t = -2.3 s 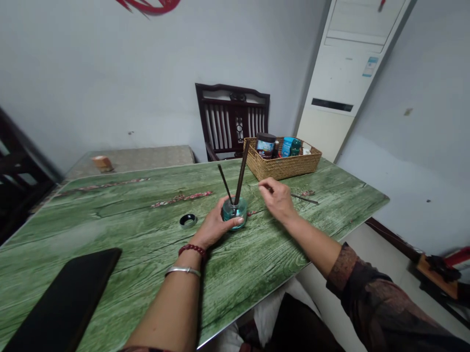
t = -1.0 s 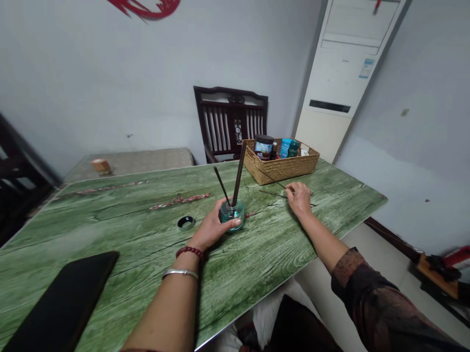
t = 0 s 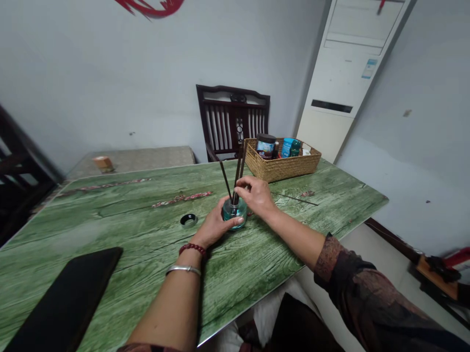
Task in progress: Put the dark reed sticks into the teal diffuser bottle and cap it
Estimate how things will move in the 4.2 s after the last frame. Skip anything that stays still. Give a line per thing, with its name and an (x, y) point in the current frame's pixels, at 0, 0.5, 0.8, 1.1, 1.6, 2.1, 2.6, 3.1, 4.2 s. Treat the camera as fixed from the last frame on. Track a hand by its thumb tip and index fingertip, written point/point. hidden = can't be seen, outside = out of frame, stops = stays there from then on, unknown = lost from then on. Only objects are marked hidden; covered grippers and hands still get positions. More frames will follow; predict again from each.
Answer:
teal glass diffuser bottle: (234, 213) (235, 214) (235, 213) (235, 213) (235, 214) (235, 213) (234, 215) (223, 213) (219, 184)
dark reed stick: (292, 198) (292, 198) (292, 198) (291, 202) (288, 197) (269, 148) (243, 169) hidden hidden
bunch of dark reed sticks: (236, 176) (236, 176) (236, 176) (236, 176) (236, 176) (236, 176) (236, 176) (233, 165) (229, 144)
left hand: (243, 219)/(236, 198) (242, 219)/(236, 199) (242, 218)/(235, 199) (243, 218)/(236, 199) (243, 219)/(236, 199) (243, 219)/(235, 199) (243, 220)/(235, 199) (231, 215)/(222, 198) (218, 181)/(202, 173)
right hand: (237, 187)/(236, 187) (291, 193)/(292, 188) (289, 199)/(289, 197) (288, 201)/(289, 201) (286, 197)/(285, 200) (259, 156)/(262, 160) (236, 191)/(238, 191) (251, 195)/(249, 197) (249, 197)/(247, 195)

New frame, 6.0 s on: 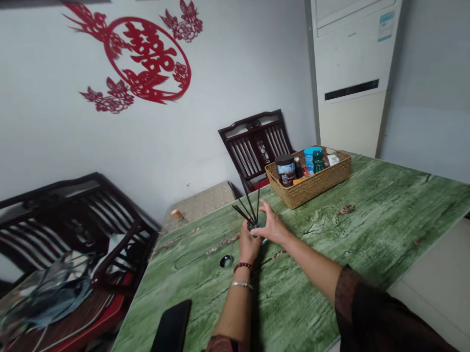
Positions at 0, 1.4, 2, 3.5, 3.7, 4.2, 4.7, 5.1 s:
teal glass diffuser bottle: (254, 228) (280, 247) (280, 247) (271, 247) (271, 248) stops
black and silver ring cap: (226, 261) (228, 261) (223, 258) (269, 239) (269, 239) (265, 244) stops
bunch of dark reed sticks: (248, 208) (327, 222) (330, 223) (335, 224) stops
right hand: (252, 234)/(260, 200) (320, 219)/(319, 217) (319, 218)/(325, 213) (272, 264)/(269, 236) (272, 264)/(269, 236) (270, 270)/(268, 241) stops

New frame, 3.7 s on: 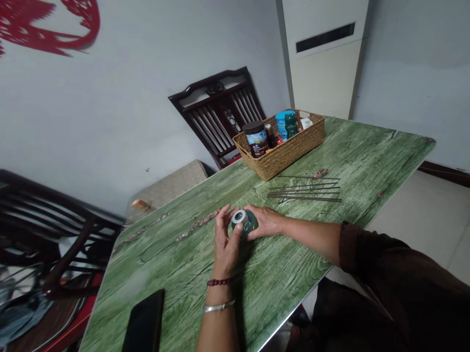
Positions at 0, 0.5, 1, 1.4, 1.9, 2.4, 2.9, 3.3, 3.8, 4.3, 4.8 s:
black and silver ring cap: (239, 217) (236, 223) (236, 223) (237, 222) (237, 224) stops
left hand: (242, 223)/(230, 206) (247, 222)/(234, 215) (245, 227)/(233, 218) (244, 231)/(237, 212) (240, 230)/(236, 212) (243, 230)/(235, 218) (245, 230)/(239, 218) (236, 230)/(237, 218) (243, 226)/(234, 218) (243, 231)/(238, 220) (236, 231)/(229, 214)
right hand: (246, 240)/(241, 213) (245, 246)/(240, 218) (245, 248)/(239, 220) (247, 246)/(240, 219) (245, 248)/(241, 221) (245, 249)/(240, 222) (245, 250)/(239, 222) (246, 249)/(239, 220) (244, 249)/(240, 220) stops

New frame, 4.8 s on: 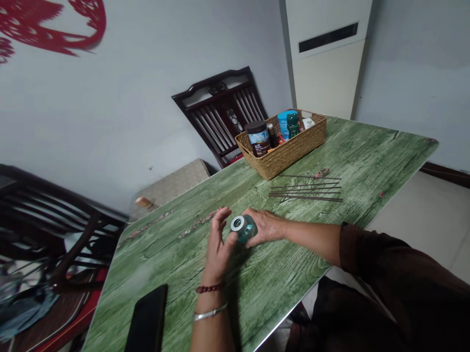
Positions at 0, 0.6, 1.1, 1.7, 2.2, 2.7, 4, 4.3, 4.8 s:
teal glass diffuser bottle: (244, 229) (241, 228) (238, 229) (239, 226) (233, 236) (233, 236) (236, 231) stops
black and silver ring cap: (237, 224) (232, 227) stops
left hand: (238, 228)/(230, 211) (238, 227)/(242, 218) (237, 228)/(238, 220) (239, 226)/(235, 219) (159, 266)/(179, 277) (216, 266)/(217, 280) (230, 232)/(230, 215) (231, 229)/(230, 216) (237, 230)/(222, 213)
right hand: (244, 249)/(241, 219) (238, 247)/(237, 221) (237, 245)/(235, 219) (237, 247)/(234, 220) (259, 189)/(273, 199) (263, 220)/(281, 227) (240, 246)/(235, 221) stops

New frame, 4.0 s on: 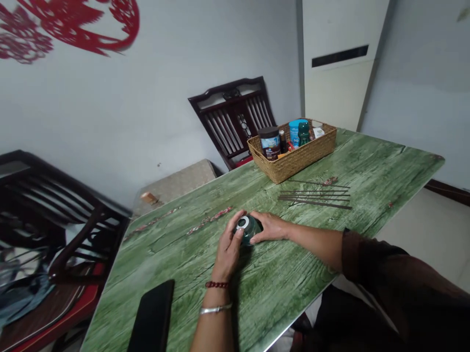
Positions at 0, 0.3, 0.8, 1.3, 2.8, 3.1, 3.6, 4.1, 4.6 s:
black and silver ring cap: (242, 223) (243, 223) (240, 224) (240, 223) (240, 223) (240, 222) (214, 227) (217, 240) (217, 240)
right hand: (249, 245)/(245, 221) (249, 245)/(245, 221) (249, 246)/(243, 219) (250, 246)/(243, 218) (249, 246)/(243, 220) (250, 247)/(242, 220) (251, 247)/(243, 220) (250, 247)/(243, 220) (254, 231)/(249, 209)

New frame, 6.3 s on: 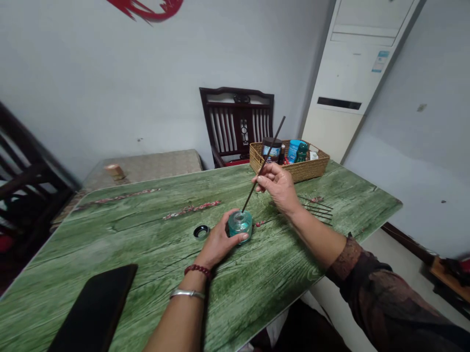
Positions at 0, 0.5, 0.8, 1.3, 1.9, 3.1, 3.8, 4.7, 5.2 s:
dark reed stick: (264, 164) (240, 194) (233, 188) stops
dark reed stick: hidden hidden hidden (299, 212) (295, 216) (238, 184) stops
dark reed stick: hidden hidden hidden hidden hidden (301, 211) (300, 209) (291, 206) (253, 169)
right hand: (256, 176)/(260, 176) (239, 203)/(243, 200) (293, 196)/(291, 199) (296, 212)/(296, 213) (296, 216)/(295, 218) (262, 196)/(261, 196) (302, 211)/(299, 210) (293, 208)/(292, 209) (248, 179)/(251, 175)

